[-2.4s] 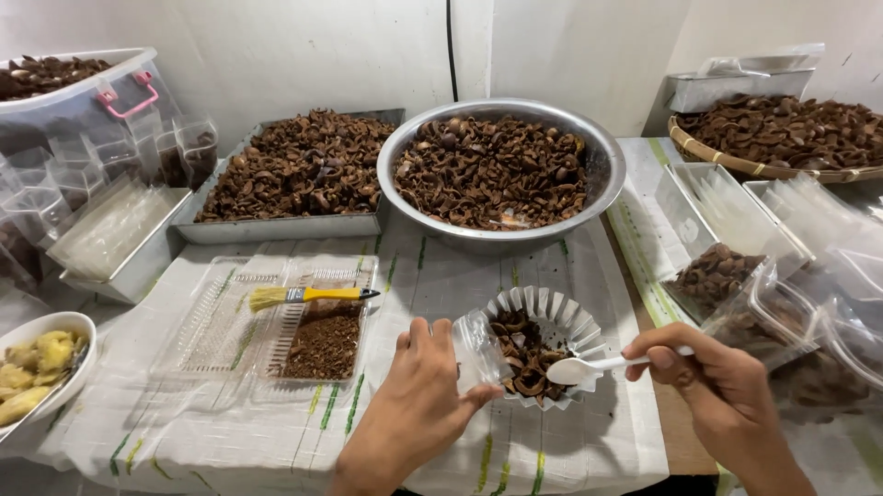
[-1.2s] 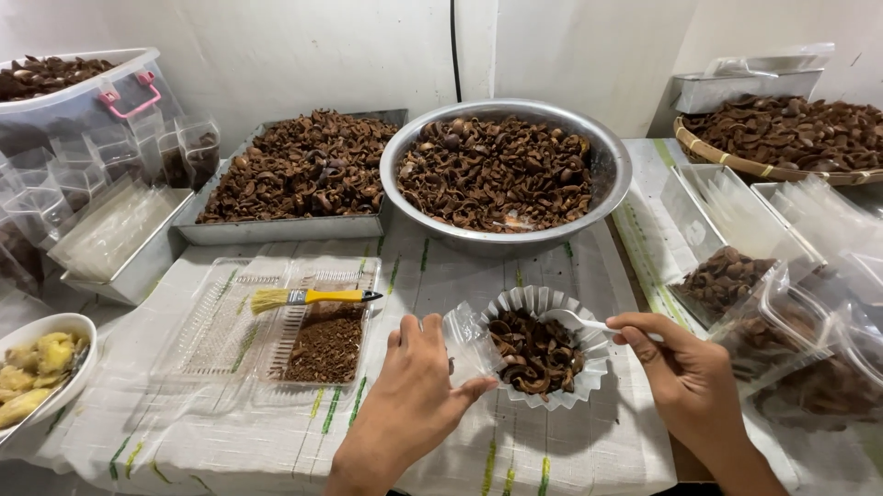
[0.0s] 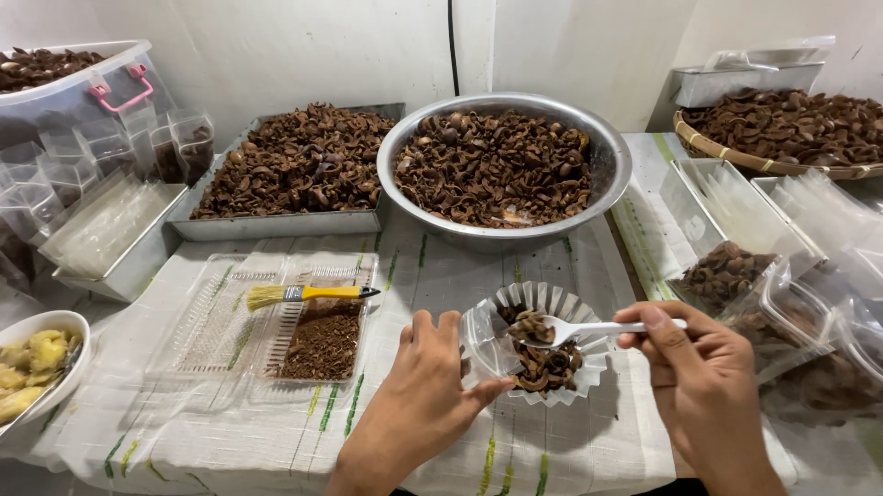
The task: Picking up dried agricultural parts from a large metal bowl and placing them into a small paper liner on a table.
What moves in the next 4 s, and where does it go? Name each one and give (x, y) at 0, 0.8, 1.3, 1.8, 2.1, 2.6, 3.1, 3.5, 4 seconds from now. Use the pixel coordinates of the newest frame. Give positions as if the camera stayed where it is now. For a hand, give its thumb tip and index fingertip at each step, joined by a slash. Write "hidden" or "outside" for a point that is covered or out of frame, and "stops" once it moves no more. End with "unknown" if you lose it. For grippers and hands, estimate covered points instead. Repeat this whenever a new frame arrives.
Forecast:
white plastic spoon: (590, 329) (538, 340) (606, 334) (599, 362) (598, 355) (604, 352) (610, 349) (586, 334) (521, 374)
small clear plastic bag: (486, 343) (480, 347) (483, 350) (484, 349) (484, 346) (481, 344) (481, 345) (493, 360) (488, 358)
left hand: (514, 391)/(467, 339) (512, 395)/(461, 325) (511, 399)/(457, 345) (511, 394)/(459, 340) (512, 393)/(459, 343) (510, 391)/(457, 341) (511, 392)/(456, 341) (526, 420)/(477, 348) (522, 411)/(467, 337)
right hand: (647, 321)/(622, 319) (587, 337)/(559, 331) (647, 335)/(625, 329) (630, 345)/(605, 358) (650, 342)/(624, 344) (657, 348)/(635, 350) (674, 339)/(650, 338) (640, 330)/(613, 332) (551, 362)/(529, 374)

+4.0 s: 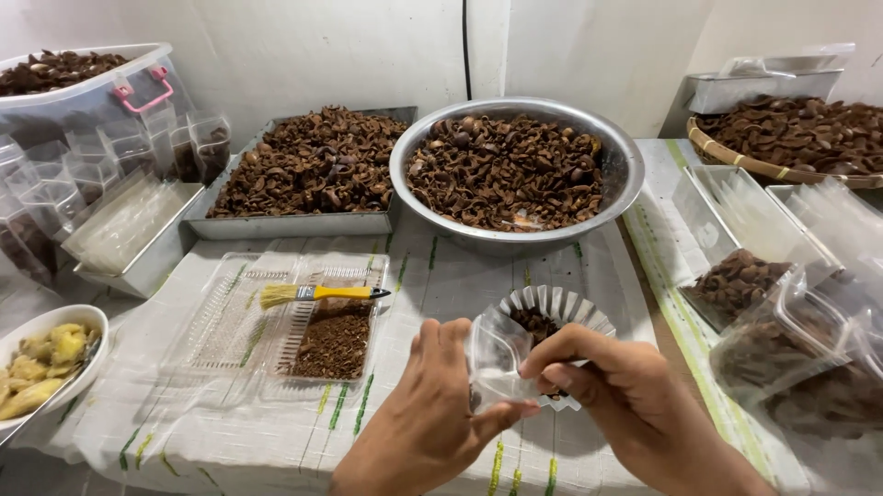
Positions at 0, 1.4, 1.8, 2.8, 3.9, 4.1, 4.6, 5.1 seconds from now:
white plastic spoon: (531, 376) (594, 365) (635, 333) (614, 357) (545, 361) (576, 345) (607, 310) (618, 330)
small clear plastic bag: (498, 361) (486, 341) (485, 343) (494, 349) (514, 361) (503, 357) (484, 343) (485, 342)
left hand: (532, 414)/(477, 339) (521, 388)/(460, 351) (522, 388)/(458, 350) (523, 395)/(468, 344) (549, 416)/(492, 350) (537, 409)/(484, 344) (512, 387)/(456, 349) (511, 385)/(457, 343)
right hand: (562, 365)/(539, 377) (654, 360)/(624, 362) (684, 353)/(661, 342) (670, 345)/(638, 345) (594, 364)/(562, 354) (625, 346)/(592, 341) (657, 320)/(629, 315) (663, 352)/(636, 332)

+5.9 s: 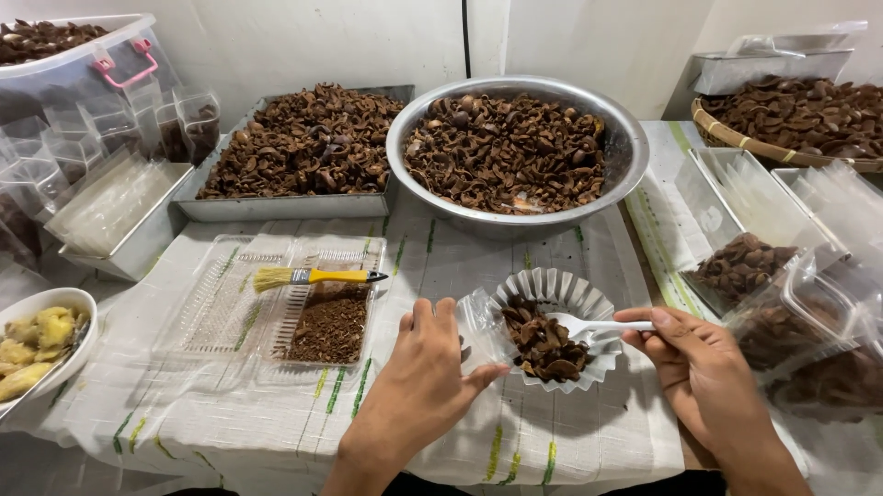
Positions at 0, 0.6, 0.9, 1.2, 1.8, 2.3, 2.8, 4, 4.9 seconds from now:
white plastic spoon: (602, 325) (607, 319) (538, 350) (536, 373) (614, 318) (618, 336) (614, 341) (557, 345) (585, 303)
small clear plastic bag: (483, 331) (502, 341) (512, 353) (511, 353) (504, 343) (502, 345) (502, 342) (505, 347) (487, 335)
left hand: (512, 375)/(460, 322) (534, 392)/(481, 335) (545, 407)/(498, 337) (545, 412)/(494, 324) (529, 392)/(475, 348) (531, 389)/(473, 354) (533, 387)/(477, 335) (534, 396)/(487, 330) (515, 379)/(459, 342)
right hand: (656, 315)/(622, 311) (686, 300)/(642, 303) (608, 351)/(567, 344) (594, 365)/(563, 371) (638, 303)/(618, 314) (654, 307)/(628, 327) (666, 322)/(635, 330) (626, 347)/(577, 342) (632, 322)/(601, 311)

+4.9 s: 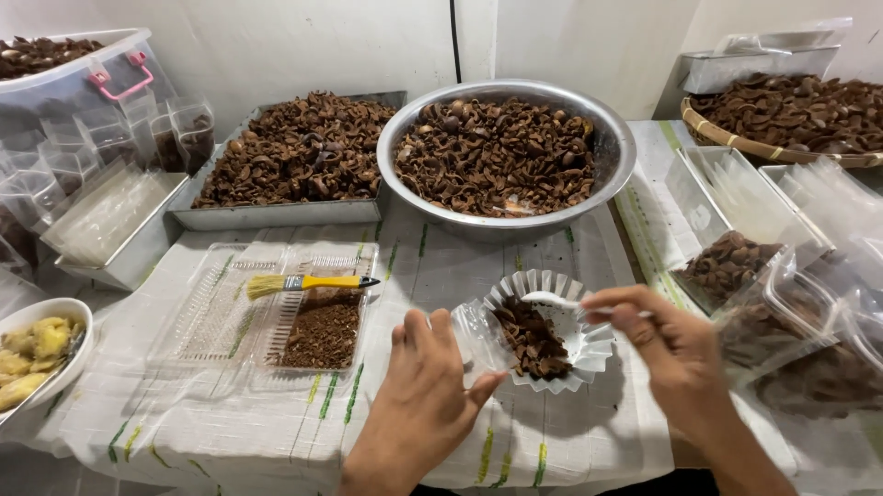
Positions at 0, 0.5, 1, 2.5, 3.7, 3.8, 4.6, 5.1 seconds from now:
white plastic spoon: (571, 304) (573, 329) (565, 327) (591, 325) (575, 295) (543, 308) (595, 282) (560, 298)
small clear plastic bag: (477, 339) (476, 331) (478, 331) (479, 335) (488, 331) (494, 331) (468, 324) (470, 312)
left hand: (506, 382)/(451, 346) (507, 373)/(450, 336) (510, 366)/(449, 337) (507, 376)/(452, 341) (514, 375)/(468, 341) (523, 378)/(481, 331) (495, 361)/(450, 347) (497, 341)/(446, 331)
right hand: (618, 322)/(588, 312) (625, 358)/(587, 349) (609, 357)/(575, 342) (599, 324)/(588, 321) (600, 312)/(575, 291) (578, 321)/(544, 305) (635, 295)/(615, 294) (597, 312)/(578, 311)

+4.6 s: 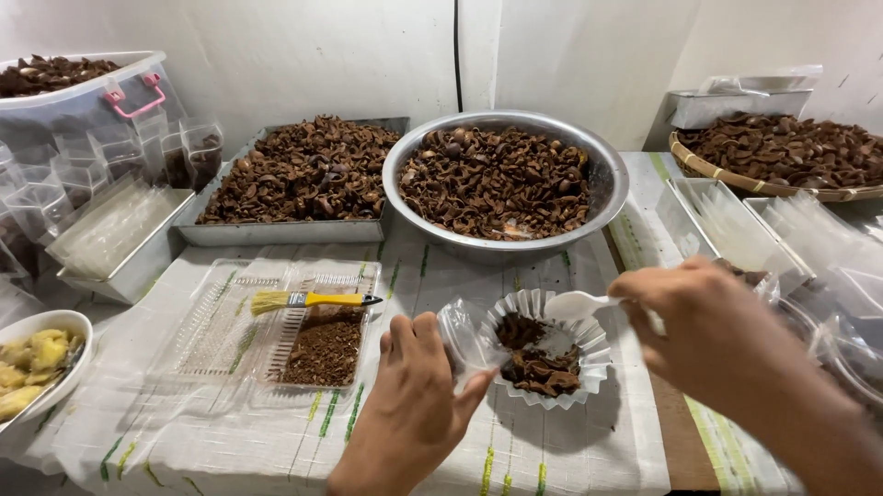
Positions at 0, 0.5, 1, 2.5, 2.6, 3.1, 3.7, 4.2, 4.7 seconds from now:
white plastic spoon: (593, 303) (558, 318) (544, 333) (530, 323) (537, 311) (514, 360) (576, 311) (595, 339) (580, 359)
small clear plastic bag: (469, 342) (470, 329) (469, 328) (499, 352) (496, 352) (496, 349) (503, 358) (502, 356) (496, 352)
left hand: (495, 378)/(451, 363) (496, 359)/(446, 348) (495, 356)/(448, 340) (539, 397)/(488, 339) (539, 398)/(490, 342) (538, 397)/(483, 340) (529, 398)/(472, 378) (530, 396)/(474, 372) (528, 392)/(470, 369)
right hand: (632, 316)/(613, 314) (594, 332)/(576, 331) (564, 345)/(542, 331) (602, 333)/(553, 316) (621, 316)/(565, 305) (572, 373)/(546, 389) (622, 298)/(601, 323) (653, 324)/(607, 342) (609, 366)/(569, 356)

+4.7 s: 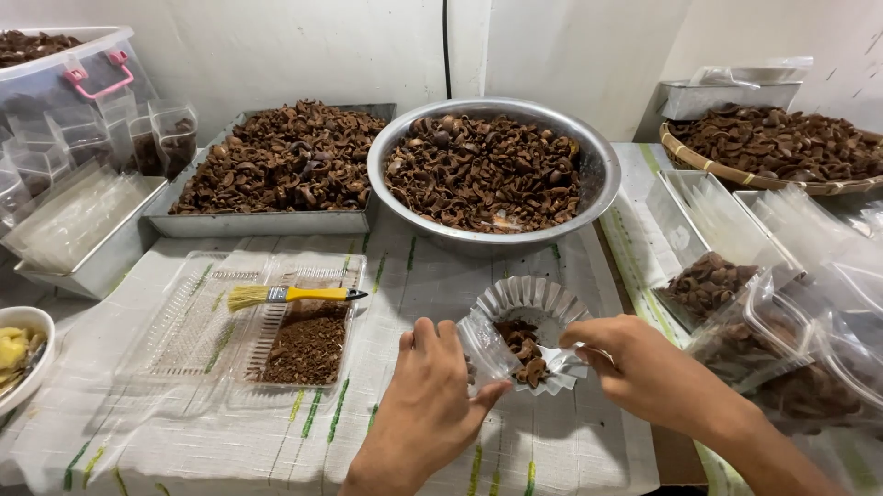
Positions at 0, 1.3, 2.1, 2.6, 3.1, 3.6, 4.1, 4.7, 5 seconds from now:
white plastic spoon: (568, 355) (520, 326) (578, 317) (548, 357) (566, 340) (569, 319) (506, 300) (480, 333) (520, 343)
small clear plastic bag: (484, 349) (466, 359) (467, 344) (468, 339) (471, 342) (477, 341) (466, 343) stops
left hand: (517, 389)/(457, 366) (504, 397)/(456, 344) (491, 379)/(446, 359) (497, 378)/(449, 347) (503, 376)/(449, 341) (513, 380)/(461, 340) (511, 382)/(462, 337) (518, 389)/(460, 327) (517, 381)/(459, 329)
right hand: (599, 362)/(558, 352) (609, 330)/(548, 312) (621, 348)/(595, 328) (573, 379)/(549, 348) (580, 357)/(557, 338) (589, 339)/(565, 328) (585, 320)/(533, 303) (542, 342)/(526, 360) (602, 319)/(573, 357)

